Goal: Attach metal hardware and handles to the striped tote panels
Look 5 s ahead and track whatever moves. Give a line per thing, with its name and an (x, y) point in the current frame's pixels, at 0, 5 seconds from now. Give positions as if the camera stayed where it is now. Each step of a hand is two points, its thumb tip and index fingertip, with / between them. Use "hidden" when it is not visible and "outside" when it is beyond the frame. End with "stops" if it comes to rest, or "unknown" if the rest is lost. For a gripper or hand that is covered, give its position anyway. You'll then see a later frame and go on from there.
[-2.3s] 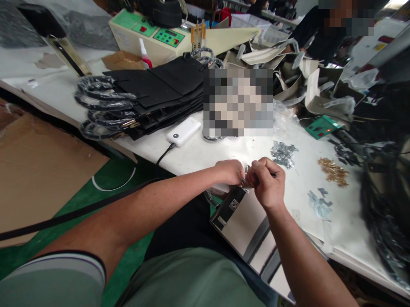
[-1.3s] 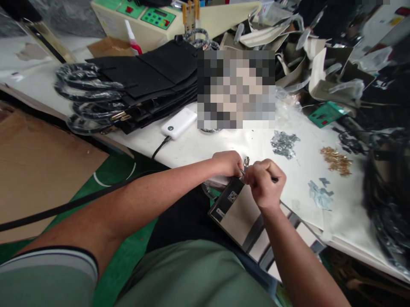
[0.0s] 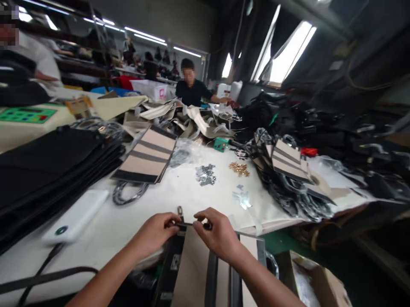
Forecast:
beige striped tote panel with handles: (215, 271) (282, 156)
left hand: (178, 227)/(182, 224) (179, 164)/(176, 155)
right hand: (197, 224)/(195, 221) (208, 190)/(210, 192)

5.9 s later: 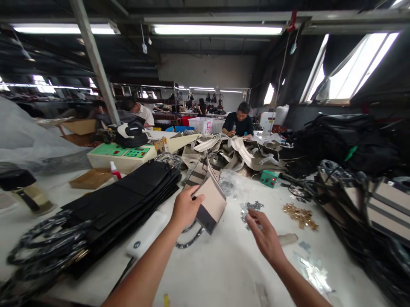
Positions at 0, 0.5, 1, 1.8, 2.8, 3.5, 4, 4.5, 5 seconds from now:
beige striped tote panel with handles: (208, 198) outside outside outside outside outside outside outside outside

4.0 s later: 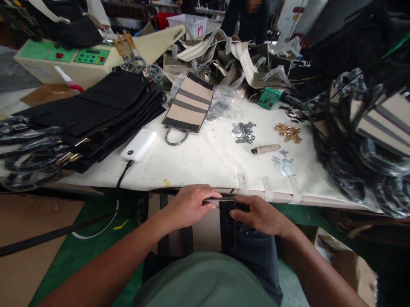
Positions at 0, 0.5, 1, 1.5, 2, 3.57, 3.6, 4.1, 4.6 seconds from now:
beige striped tote panel with handles: (192, 232) (192, 229) (188, 195) (185, 189) (185, 189) (183, 185) (183, 184) (179, 188) (179, 193)
left hand: (214, 206)/(221, 199) (213, 211)/(223, 205) (205, 191)/(215, 184) (206, 183)/(215, 175) (206, 181)/(214, 176) (213, 183)/(217, 178) (213, 183)/(217, 177) (212, 187)/(216, 177) (214, 191)/(218, 178)
right hand: (232, 212)/(227, 209) (233, 218)/(222, 197) (231, 194)/(215, 181) (229, 182)/(217, 174) (231, 180)/(224, 169) unknown

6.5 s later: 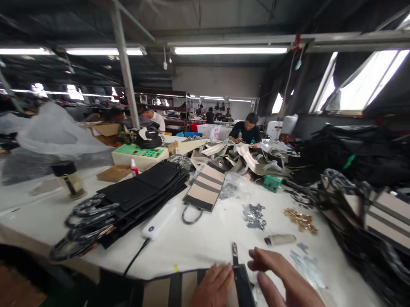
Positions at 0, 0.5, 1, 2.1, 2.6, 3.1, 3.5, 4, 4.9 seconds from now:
beige striped tote panel with handles: (189, 290) (195, 300) (195, 291) (191, 297) outside outside outside (193, 297) outside
small silver backing plate: hidden hidden hidden (261, 223) (238, 274) (237, 274) (238, 273) (239, 273) (240, 271)
left hand: (229, 292)/(235, 274) outside/(235, 272) (232, 303)/(236, 269) (230, 304)/(236, 274) outside/(237, 274) outside/(237, 273) (238, 300)/(240, 275) (235, 276)/(241, 277) (237, 275)/(240, 276)

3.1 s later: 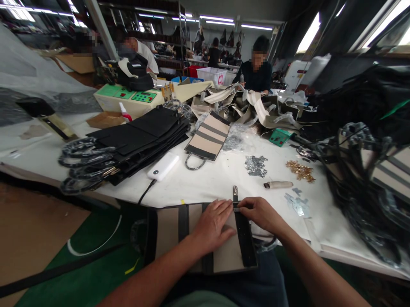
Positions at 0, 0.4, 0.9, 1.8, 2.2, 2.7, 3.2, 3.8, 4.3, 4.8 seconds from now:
beige striped tote panel with handles: (199, 239) (198, 238) (197, 220) (201, 236) (204, 235) (202, 236) (204, 239) stops
tape-wrapped hand tool: (279, 184) (279, 184) (279, 184) (279, 180) (256, 201) (253, 197) (252, 202) (260, 201) (244, 200) (249, 201)
left hand: (233, 232)/(236, 207) (235, 223)/(238, 208) (234, 209)/(239, 210) (236, 208)/(238, 208) (237, 209)/(239, 209) (237, 208)/(238, 204) stops
right hand: (242, 209)/(238, 211) (241, 209)/(239, 210) (241, 209)/(238, 213) (284, 171)/(280, 171) (270, 180)/(271, 195) (246, 186)/(252, 199) (246, 189)/(251, 203) (251, 186)/(256, 202) (235, 192)/(243, 206) (246, 192)/(251, 207)

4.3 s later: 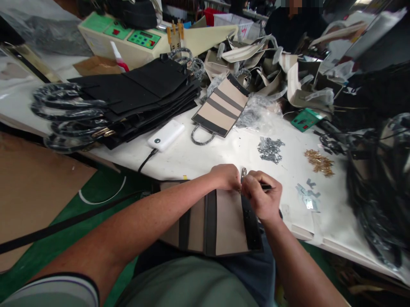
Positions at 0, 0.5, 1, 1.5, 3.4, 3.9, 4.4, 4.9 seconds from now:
beige striped tote panel with handles: (206, 220) (207, 218) (207, 218) (207, 223) hidden (202, 211) (202, 215) (206, 213)
tape-wrapped hand tool: (258, 188) (264, 191) (275, 192) (267, 187) hidden hidden (290, 202) (290, 202)
small silver backing plate: hidden hidden hidden hidden hidden hidden (265, 154) (282, 162)
right hand: (250, 178)/(256, 195) (267, 181)/(269, 199) (266, 180)/(268, 198) (258, 175)/(259, 193) (249, 194)/(245, 184) (268, 174)/(268, 171) (263, 158)/(264, 158) (283, 162)/(282, 165)

